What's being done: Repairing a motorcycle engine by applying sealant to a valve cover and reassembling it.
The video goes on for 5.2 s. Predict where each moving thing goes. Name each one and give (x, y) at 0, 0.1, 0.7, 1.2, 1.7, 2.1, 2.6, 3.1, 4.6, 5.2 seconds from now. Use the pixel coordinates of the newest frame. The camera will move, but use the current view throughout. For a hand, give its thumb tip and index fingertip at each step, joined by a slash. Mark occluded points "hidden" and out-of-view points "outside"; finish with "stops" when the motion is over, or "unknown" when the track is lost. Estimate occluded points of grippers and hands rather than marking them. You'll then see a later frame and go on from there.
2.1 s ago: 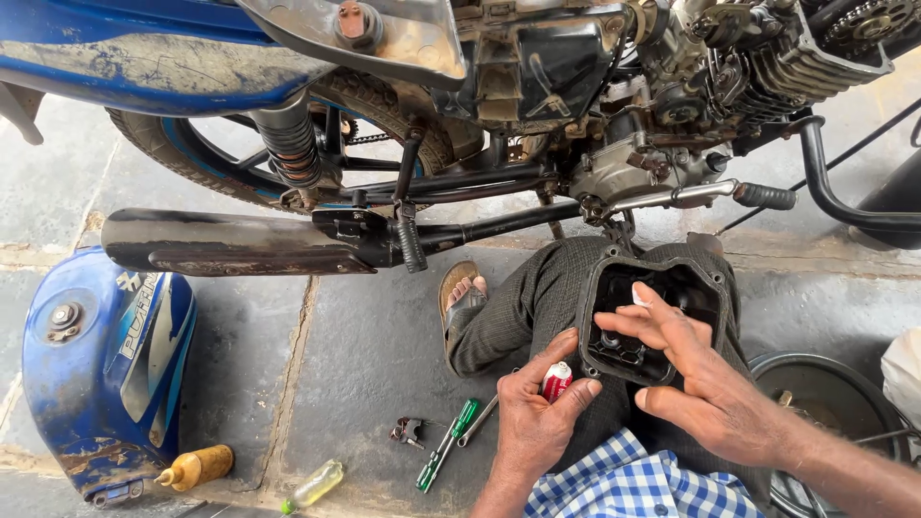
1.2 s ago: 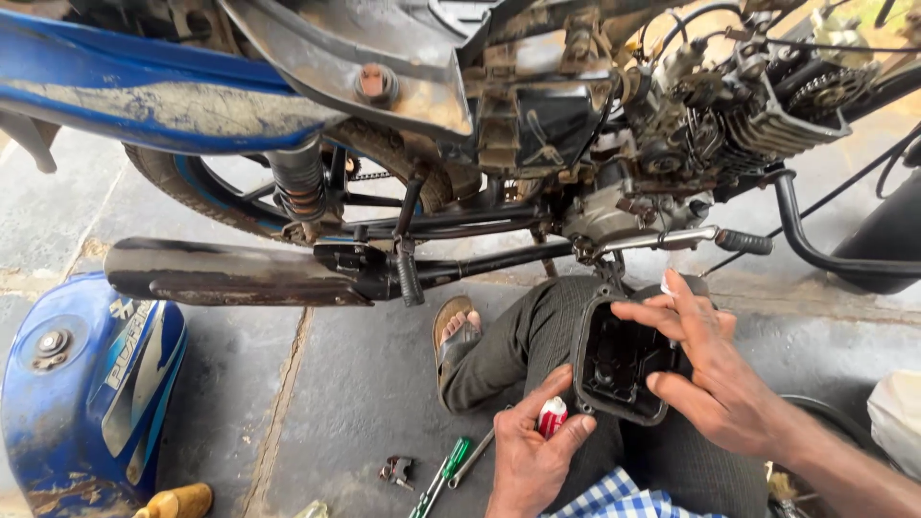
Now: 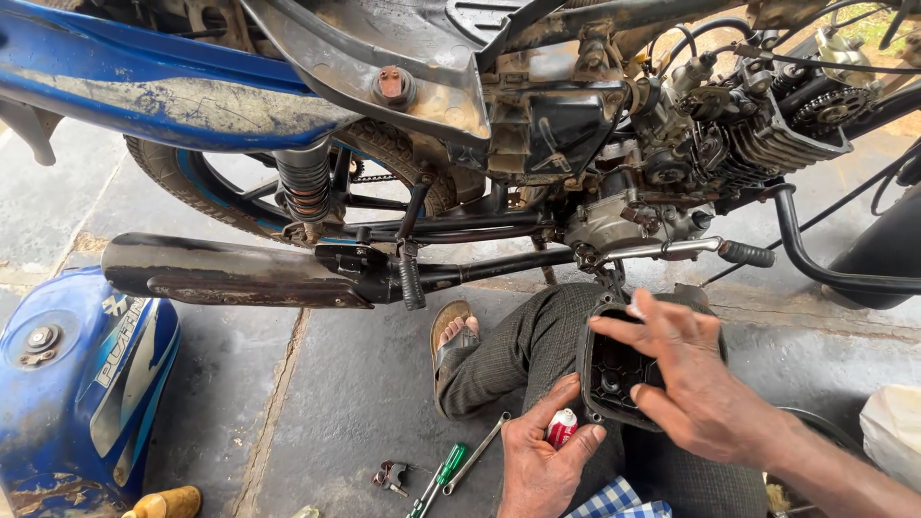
right hand: (637, 389)/(646, 284) (634, 385)/(631, 287) (664, 359)/(676, 259) (684, 361)/(655, 297) (661, 327)/(608, 310) (682, 330)/(637, 309) (674, 324)/(604, 306) (662, 346)/(610, 312) (697, 350)/(655, 300) (712, 352)/(672, 301)

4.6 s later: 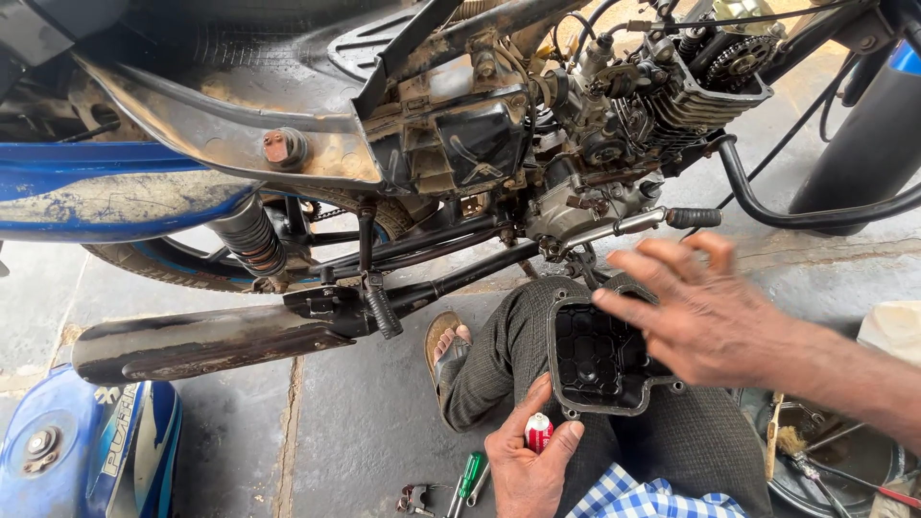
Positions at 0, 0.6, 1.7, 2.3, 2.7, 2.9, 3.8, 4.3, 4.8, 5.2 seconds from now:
right hand: (652, 333)/(600, 291) (670, 331)/(619, 288) (682, 317)/(634, 286) (689, 336)/(642, 289) (689, 329)/(651, 286) (672, 330)/(636, 289) (710, 337)/(664, 288) (730, 386)/(686, 337) (722, 385)/(682, 341) (716, 363)/(677, 307)

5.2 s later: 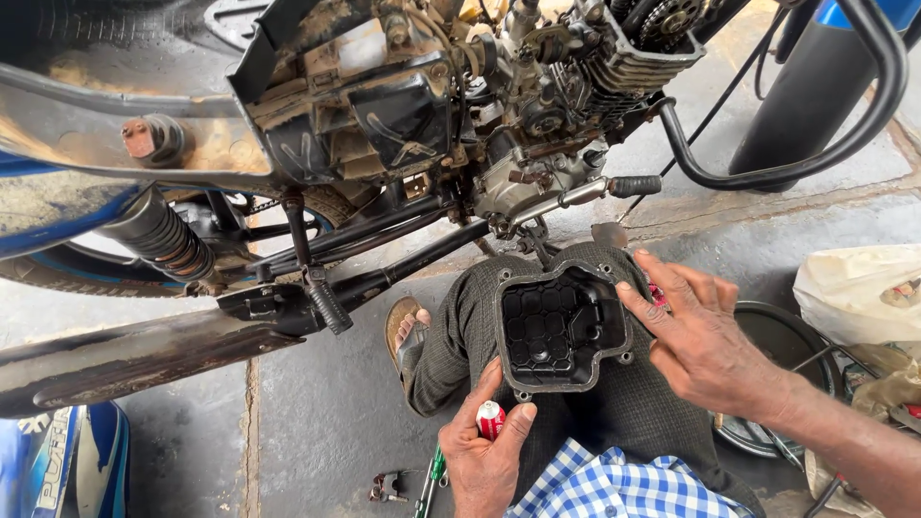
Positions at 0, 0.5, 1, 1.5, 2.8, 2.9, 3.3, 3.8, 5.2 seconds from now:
right hand: (663, 341)/(620, 289) (677, 374)/(641, 334) (665, 362)/(626, 333) (668, 340)/(623, 295) (698, 363)/(637, 311) (686, 384)/(639, 330) (677, 387)/(653, 332) (673, 391)/(645, 328) (559, 388)/(497, 322)

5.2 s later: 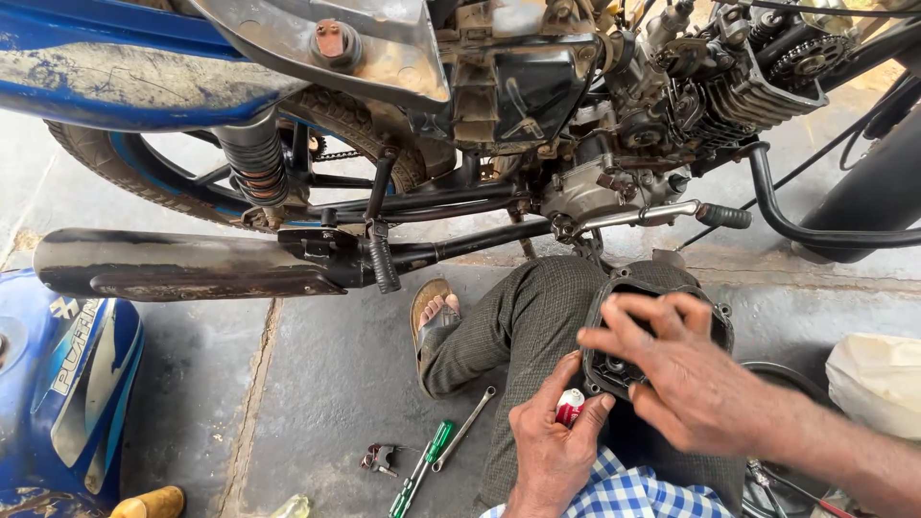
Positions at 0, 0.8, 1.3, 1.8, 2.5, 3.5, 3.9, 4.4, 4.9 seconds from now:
left hand: (610, 397)/(579, 354) (604, 395)/(577, 355) (598, 396)/(575, 357) (602, 388)/(579, 352) (600, 391)/(577, 360) (602, 386)/(587, 370) stops
right hand: (636, 389)/(599, 308) (623, 423)/(630, 319) (700, 320)/(616, 301) (739, 438)/(670, 378) (727, 437)/(702, 383) (669, 417)/(631, 383) (648, 383)/(640, 319) (624, 415)/(604, 352) (704, 451)/(691, 390)

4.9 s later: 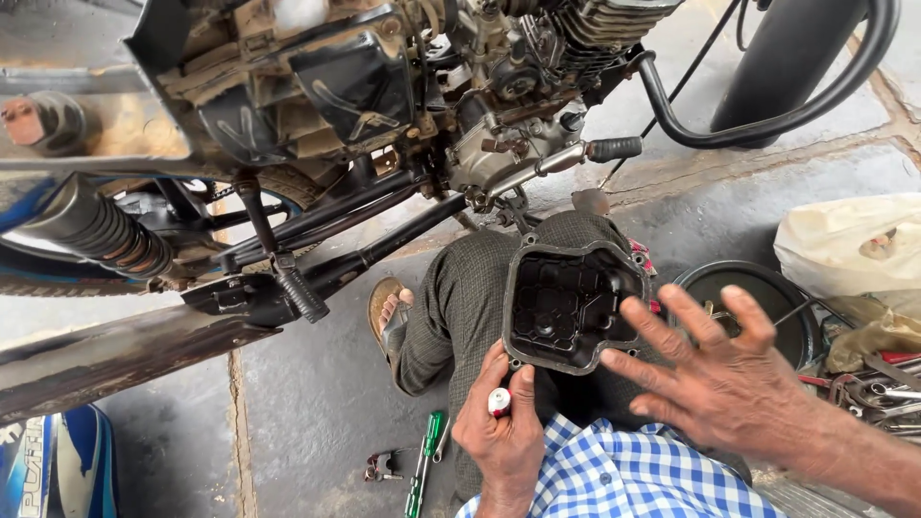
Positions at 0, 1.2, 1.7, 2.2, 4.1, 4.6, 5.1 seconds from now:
black metal valve cover: (571, 307) (610, 299) (741, 266) outside hidden hidden (860, 330)
red and white sealant tube: (498, 403) (510, 405) hidden hidden (614, 227) (480, 213) (487, 222)
right hand: (632, 415)/(609, 356) (625, 426)/(610, 345) (672, 299)/(635, 288) outside unknown

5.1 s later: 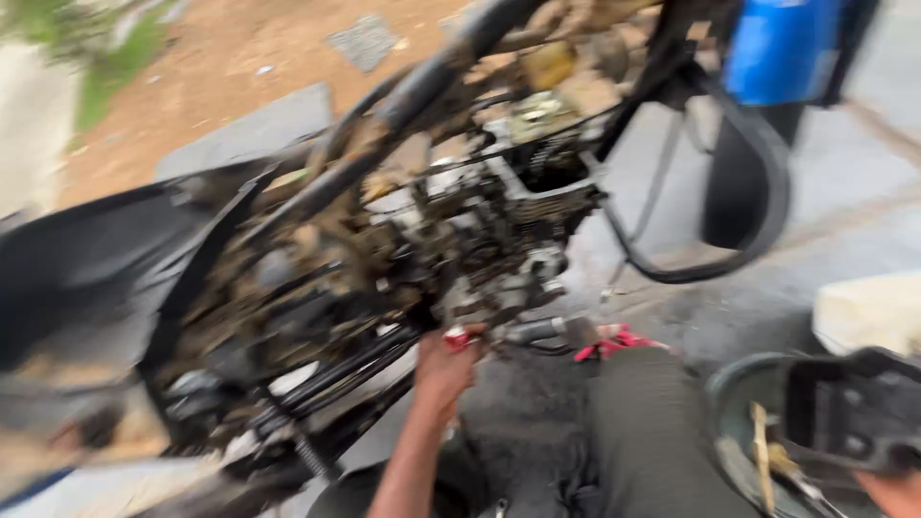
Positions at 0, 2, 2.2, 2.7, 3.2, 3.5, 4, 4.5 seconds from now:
black metal valve cover: (856, 411) (529, 427) outside outside outside stops
red and white sealant tube: (458, 340) outside outside outside outside (431, 484) (492, 496) (520, 487)
left hand: (483, 346)/(484, 332) outside/(367, 489) outside outside unknown
right hand: outside/(909, 346) (512, 383)/(488, 368) (398, 447)/(393, 427) (470, 357)/(463, 336) (536, 376)/(526, 363) (492, 470)/(477, 436) (533, 483)/(528, 446) (573, 455)/(545, 434)

